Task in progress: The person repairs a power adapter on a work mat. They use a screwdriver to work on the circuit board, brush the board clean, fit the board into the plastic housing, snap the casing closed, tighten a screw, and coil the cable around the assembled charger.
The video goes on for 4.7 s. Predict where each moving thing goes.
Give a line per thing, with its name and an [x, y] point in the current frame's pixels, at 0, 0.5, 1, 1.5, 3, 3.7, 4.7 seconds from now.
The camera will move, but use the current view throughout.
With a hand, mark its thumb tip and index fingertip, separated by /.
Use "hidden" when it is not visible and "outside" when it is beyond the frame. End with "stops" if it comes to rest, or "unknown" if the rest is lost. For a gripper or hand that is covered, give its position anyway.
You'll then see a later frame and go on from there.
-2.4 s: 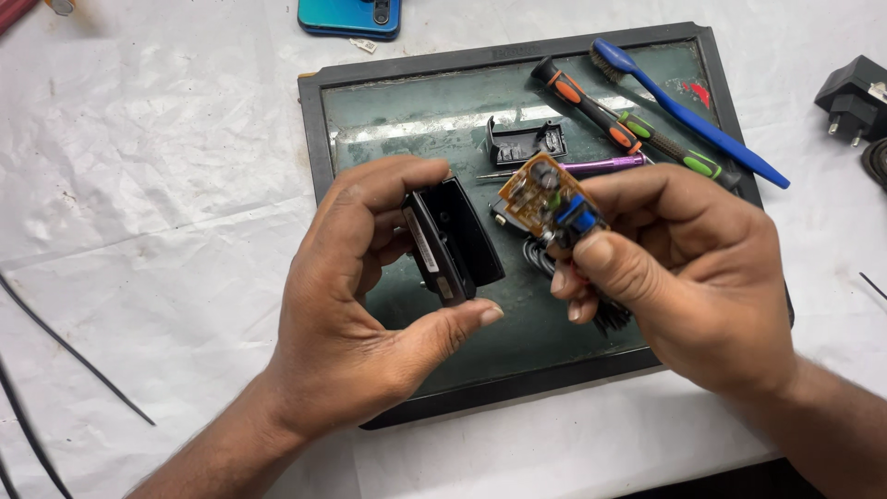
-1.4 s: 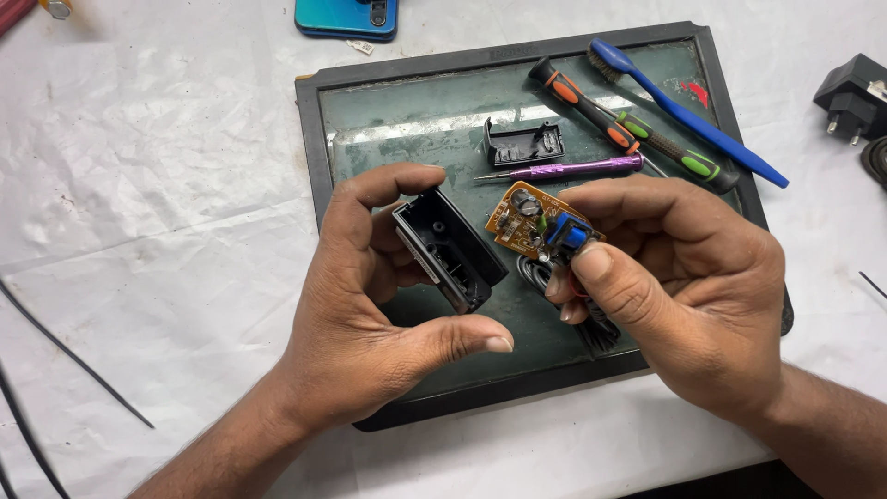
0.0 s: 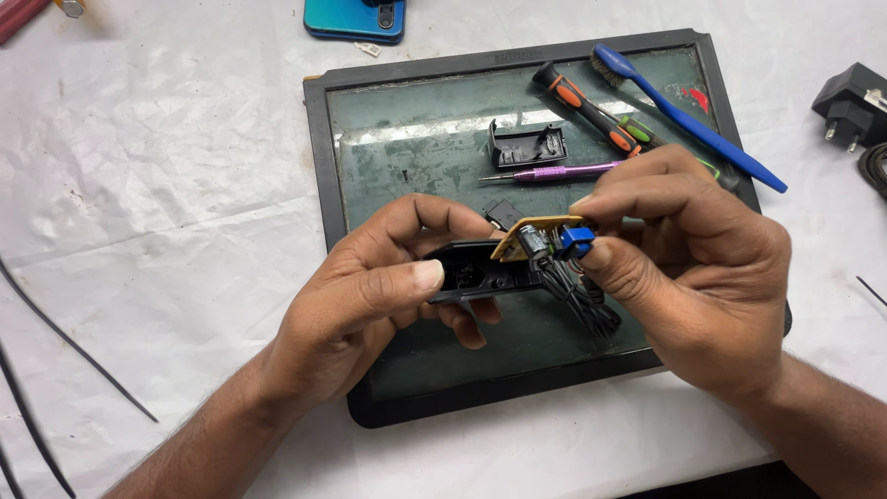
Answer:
black plastic adapter housing: [478, 273] [455, 245] [439, 253] [439, 254] [456, 279] [464, 274] [468, 287]
adapter circuit board: [543, 238] [528, 231] [534, 228] [533, 218] [544, 241] [534, 258] [503, 280]
bundled black charger cable: [577, 295] [571, 297] [572, 301] [586, 297] [593, 294] [550, 312] [540, 321]
left hand: [430, 269]/[479, 234] [403, 227]/[467, 219] [459, 286]/[474, 215] [451, 285]/[474, 209] [480, 318]/[462, 255] [485, 314]/[476, 245] [492, 313]/[490, 249]
right hand: [592, 250]/[590, 211] [592, 218]/[560, 199] [603, 200]/[541, 193] [586, 206]/[544, 214] [611, 228]/[595, 205] [586, 280]/[587, 239] [553, 302]/[556, 261]

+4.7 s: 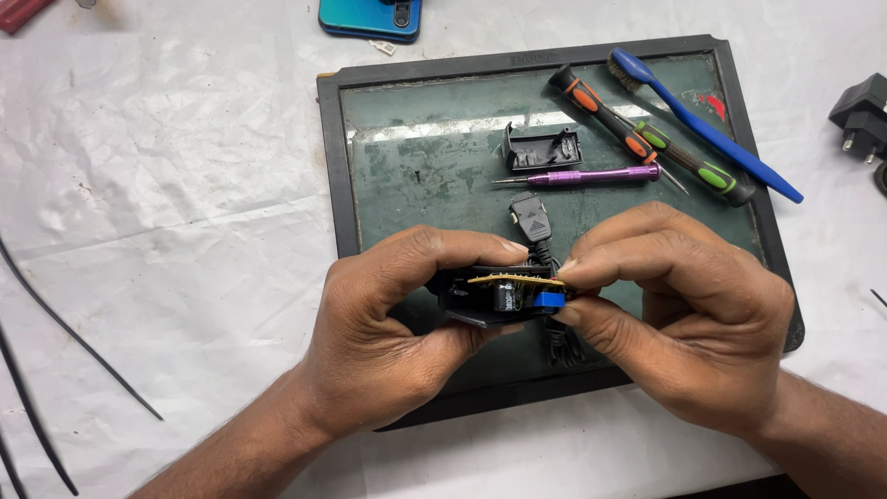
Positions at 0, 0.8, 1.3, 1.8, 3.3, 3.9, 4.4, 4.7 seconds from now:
adapter circuit board: [521, 290] [509, 286] [504, 287] [515, 284] [497, 270] [485, 269] [498, 283] [501, 286]
bundled black charger cable: [559, 333] [564, 339] [564, 340] [564, 334] [548, 290] [557, 271] [551, 285] [550, 288]
left hand: [509, 324]/[510, 258] [515, 331]/[513, 263] [510, 325]/[509, 262] [510, 318]/[511, 256] [496, 311]/[486, 252] [486, 297]/[495, 255] [491, 303]/[499, 275] [493, 307]/[504, 279]
right hand: [572, 314]/[577, 272] [557, 316]/[558, 280] [559, 311]/[558, 277] [566, 287]/[562, 263] [546, 341]/[566, 277] [582, 309]/[588, 279] [584, 298]/[569, 269] [578, 302]/[562, 277]

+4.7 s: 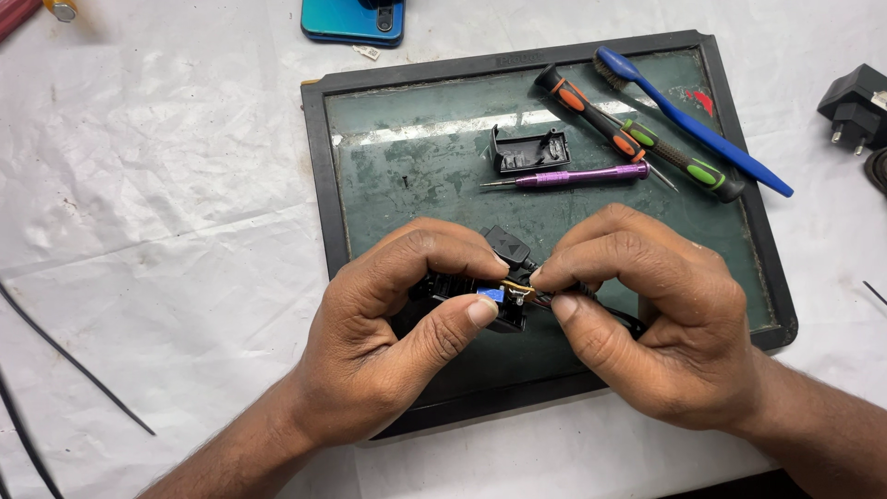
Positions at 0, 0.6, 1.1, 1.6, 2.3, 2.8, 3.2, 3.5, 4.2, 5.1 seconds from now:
black plastic adapter housing: [468, 298] [474, 309] [475, 305] [467, 300] [478, 350] [473, 331] [479, 325] [479, 324] [481, 336] [466, 298]
adapter circuit board: [491, 291] [488, 291] [503, 279] [499, 279] [495, 285] [481, 261] [487, 267] [485, 266] [489, 265] [514, 250]
bundled black charger cable: [541, 291] [529, 281] hidden hidden hidden [509, 293] [568, 313] [573, 307] [525, 292] [543, 290]
left hand: [482, 313]/[493, 284] [497, 333]/[497, 268] [504, 341]/[494, 266] [493, 336]/[493, 256] [488, 316]/[490, 275] [470, 288]/[468, 278] [483, 303]/[476, 292] [481, 297]/[474, 290] [483, 293]/[483, 293] [503, 336]/[489, 231]
right hand: [568, 305]/[551, 280] [550, 306]/[551, 295] [568, 292]/[564, 278] [562, 293]/[559, 286] [564, 287]/[552, 285] [529, 303]/[531, 281] [520, 299]/[528, 276] [527, 285]/[541, 261] [532, 276]/[560, 254] [567, 266]/[557, 249]

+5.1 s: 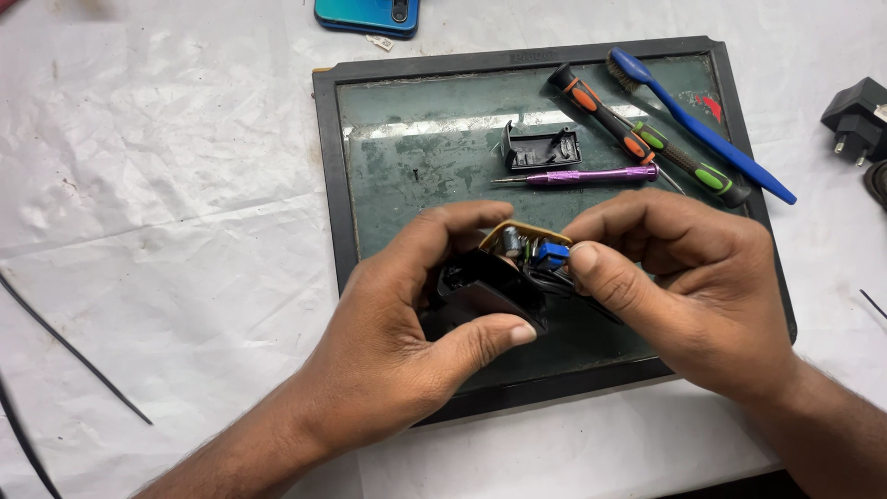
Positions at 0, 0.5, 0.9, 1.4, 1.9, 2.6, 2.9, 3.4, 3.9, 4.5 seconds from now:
black plastic adapter housing: [485, 291] [483, 277] [486, 286] [488, 296] [483, 316] [508, 334] [497, 311] [490, 301] [483, 293] [490, 291]
adapter circuit board: [529, 245] [535, 249] [531, 266] [534, 279] [568, 231] [568, 216] [574, 203] [568, 263] [528, 289] [518, 295]
bundled black charger cable: [557, 286] [557, 294] [556, 288] [555, 281] [554, 273] [547, 266] [539, 255] [518, 261] stops
left hand: [522, 330]/[509, 224] [513, 323]/[492, 244] [513, 325]/[482, 252] [515, 331]/[483, 268] [510, 334]/[483, 285] [533, 383]/[495, 312] [514, 335]/[483, 289] [503, 291]/[476, 278] [509, 316]/[471, 267] [521, 328]/[478, 274]
right hand: [584, 262]/[572, 245] [589, 276]/[572, 258] [591, 284]/[571, 267] [590, 291]/[573, 273] [618, 248]/[599, 235] [616, 231]/[593, 220] [616, 206]/[592, 203] [602, 247]/[591, 250] [571, 274]/[557, 282] [569, 281]/[553, 277]

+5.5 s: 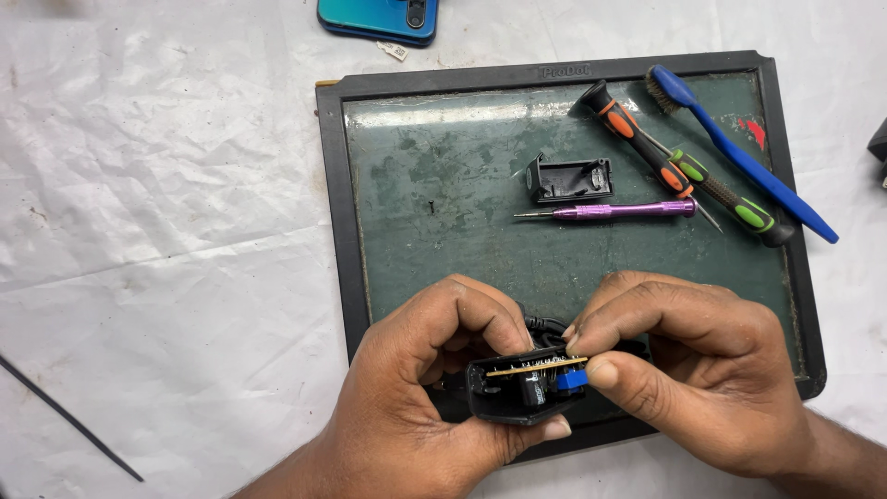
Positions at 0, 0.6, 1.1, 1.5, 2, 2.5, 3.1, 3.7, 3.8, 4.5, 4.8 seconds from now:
black plastic adapter housing: [520, 388] [516, 384] [520, 385] [521, 386] [521, 386] [510, 390] [519, 412] [559, 412] stops
adapter circuit board: [541, 376] [536, 374] [539, 375] [534, 379] [537, 379] [521, 400] [528, 407] [570, 413] [574, 413] [550, 399] [561, 399]
bundled black charger cable: [546, 333] [545, 326] [544, 329] [544, 329] [546, 331] [574, 357] [611, 391] [611, 391] [611, 391] [611, 391] hidden
left hand: [559, 434]/[515, 358] [552, 422]/[512, 352] [555, 425]/[516, 356] [556, 424]/[516, 353] [556, 420]/[524, 356] [526, 417]/[530, 351] [487, 402]/[525, 342] [543, 413]/[556, 362] [550, 409]/[561, 367] [501, 373]/[535, 428] [520, 390]/[552, 403]
right hand: [598, 368]/[581, 355] [590, 370]/[575, 340] [598, 370]/[588, 361] [589, 376]/[580, 362] [588, 385]/[580, 369] [568, 400]/[564, 378] [558, 439]/[555, 380] [586, 450]/[619, 360] [586, 450]/[630, 362] [584, 458]/[627, 357] [582, 447]/[613, 362]

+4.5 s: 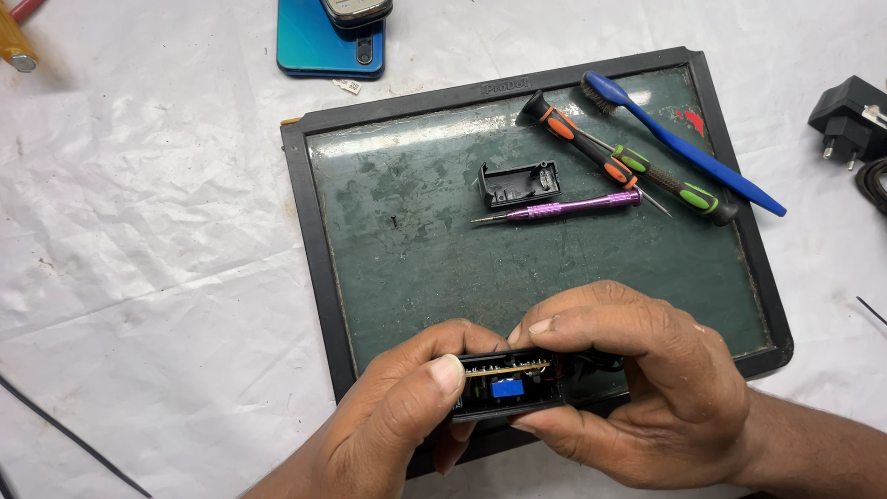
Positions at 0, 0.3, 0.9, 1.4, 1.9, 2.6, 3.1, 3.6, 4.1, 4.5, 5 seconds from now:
black plastic adapter housing: [507, 384] [499, 383] [484, 377] [485, 391] [472, 387] [478, 396] [470, 354] [469, 363] [467, 369] [466, 378] [467, 380]
adapter circuit board: [504, 377] [504, 373] [494, 373] [496, 385] [480, 383] [500, 389] [470, 351] [471, 361] [478, 368] [479, 380] [480, 383]
bundled black charger cable: [593, 365] hidden hidden hidden hidden hidden [551, 344] [582, 328] [590, 331] [598, 331] [601, 333]
left hand: [450, 355]/[500, 408] [453, 363]/[507, 382] [525, 423]/[497, 359] [513, 425]/[481, 376] [488, 402]/[478, 380] [458, 379]/[491, 365] [413, 348]/[464, 335] [413, 361]/[466, 351] [431, 370]/[472, 358] [448, 383]/[470, 363] [454, 386]/[470, 364]
right hand: [525, 423]/[547, 325] [524, 414]/[538, 331] [540, 372]/[533, 336] [529, 383]/[538, 359] [521, 389]/[526, 356] [533, 388]/[515, 357] [562, 377]/[539, 335] [564, 364]/[550, 334] [561, 366]/[544, 341] [558, 377]/[542, 352] [558, 380]/[541, 365]

